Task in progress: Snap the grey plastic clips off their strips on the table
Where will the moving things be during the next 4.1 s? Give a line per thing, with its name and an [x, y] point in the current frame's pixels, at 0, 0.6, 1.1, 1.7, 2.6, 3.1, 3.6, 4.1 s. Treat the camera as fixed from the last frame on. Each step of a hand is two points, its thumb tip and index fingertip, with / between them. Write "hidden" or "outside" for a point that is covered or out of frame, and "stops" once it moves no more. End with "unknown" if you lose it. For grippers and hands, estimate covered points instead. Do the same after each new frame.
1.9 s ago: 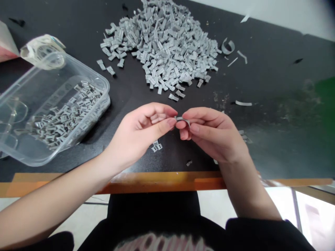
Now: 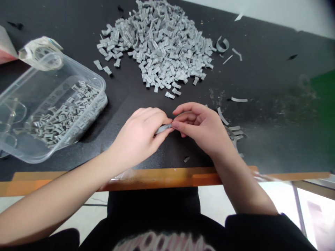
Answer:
grey strip with clip: [166, 128] [171, 125] [176, 121] [177, 118] [174, 119] [172, 121] [172, 123] [170, 125]
left hand: [172, 128]/[169, 128] [172, 127]/[174, 124] [177, 127]/[176, 125] [174, 125]/[176, 133] [173, 126]/[178, 129] [172, 126]/[172, 133] [173, 123]/[174, 132] [172, 125]/[180, 128]
right hand: [169, 126]/[173, 115] [173, 125]/[180, 119] [176, 126]/[183, 120] [173, 124]/[182, 121] [168, 127]/[177, 124] [172, 123]/[181, 122] [175, 119]/[184, 120] [176, 119]/[184, 120]

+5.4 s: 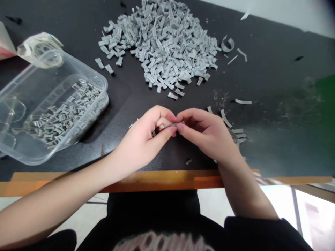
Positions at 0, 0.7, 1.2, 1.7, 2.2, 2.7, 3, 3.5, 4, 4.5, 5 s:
grey strip with clip: [175, 125] [171, 128] [175, 127] [171, 133] [178, 130] [173, 130] [170, 130] [180, 136] [188, 139] [181, 135] [183, 133]
left hand: [177, 128]/[176, 124] [171, 131]/[168, 137] [178, 131]/[176, 135] [170, 135]/[169, 139] [179, 134]/[175, 138] [176, 134]/[173, 136] [173, 133]/[170, 138] [181, 140]/[176, 143] [185, 138]/[187, 142] [183, 137]/[189, 142] [186, 136]/[179, 140]
right hand: [175, 126]/[174, 125] [176, 131]/[176, 129] [178, 126]/[179, 128] [174, 140]/[177, 137] [176, 134]/[178, 132] [178, 131]/[176, 135] [174, 132]/[174, 133] [182, 133]/[180, 129] [184, 130]/[185, 131] [182, 132]/[188, 139] [183, 131]/[187, 136]

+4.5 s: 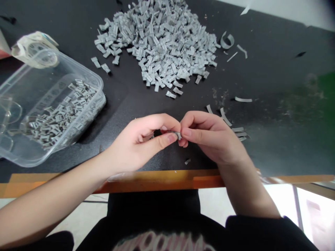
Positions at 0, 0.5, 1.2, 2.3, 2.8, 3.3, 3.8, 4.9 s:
grey strip with clip: [177, 135] [179, 133] [177, 132] [176, 130] [174, 129] [172, 135] [178, 120] hidden
left hand: [180, 137]/[186, 143] [183, 136]/[176, 140] [178, 136]/[174, 141] [174, 135]/[178, 130] [176, 134]/[177, 130] [173, 136]/[171, 140] [168, 128]/[169, 124] [150, 122]/[153, 117]
right hand: [178, 132]/[185, 140] [179, 131]/[185, 136] [175, 137]/[183, 138] [178, 131]/[192, 127] [172, 128]/[177, 138] [170, 131]/[180, 140] [178, 120]/[182, 119] [207, 105]/[205, 103]

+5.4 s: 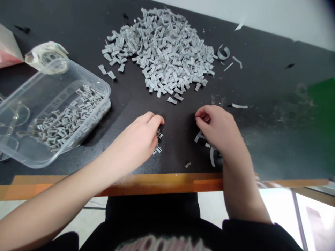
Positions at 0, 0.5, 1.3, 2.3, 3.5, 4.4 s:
grey strip: [198, 119] [182, 122] [182, 130] [182, 131] [176, 133] [169, 130]
small grey clip: [159, 130] [167, 128] [178, 131] [178, 132] [181, 134] [176, 131]
left hand: [153, 131]/[162, 125] [166, 131]/[173, 126] [173, 135]/[180, 130] [172, 134]/[179, 127] [174, 138]/[182, 129] [172, 135]/[180, 122]
right hand: [200, 119]/[196, 120] [183, 123]/[185, 123] [180, 134]/[185, 125] [178, 134]/[184, 127] [182, 136]/[187, 135] [172, 133]/[174, 126]

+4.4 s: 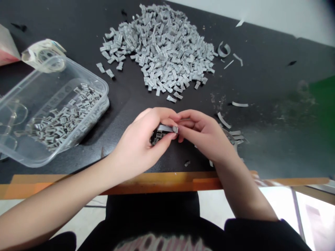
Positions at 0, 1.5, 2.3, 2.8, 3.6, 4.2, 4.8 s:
grey strip: [167, 128] [174, 120] [169, 128] [176, 130] [177, 124] [174, 124] [170, 96]
small grey clip: [175, 130] [174, 123] [167, 129] [173, 132] [175, 124] [173, 124] [170, 96]
left hand: [171, 134]/[179, 121] [172, 124]/[171, 119] [168, 132]/[167, 127] [173, 135]/[165, 135] [173, 125]/[175, 126] [168, 126]/[174, 123] [164, 137]/[163, 130]
right hand: [171, 132]/[173, 124] [176, 128]/[179, 125] [176, 122]/[181, 123] [179, 127]/[183, 123] [178, 126]/[177, 124] [177, 123]/[178, 126] [202, 118]/[200, 117]

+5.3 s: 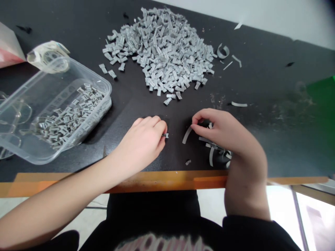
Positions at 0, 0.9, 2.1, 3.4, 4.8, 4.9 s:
small grey clip: [166, 135] [175, 131] [176, 126] [175, 130] [181, 132] [181, 132]
left hand: [162, 135]/[163, 137] [169, 128]/[174, 134] [169, 125]/[177, 121] [172, 131]/[177, 129] [180, 136]/[183, 132] [178, 136]/[182, 133]
right hand: [195, 127]/[194, 130] [173, 136]/[178, 133] [174, 127]/[180, 123] [174, 134]/[182, 121] [178, 138]/[182, 136] [177, 137]/[182, 137]

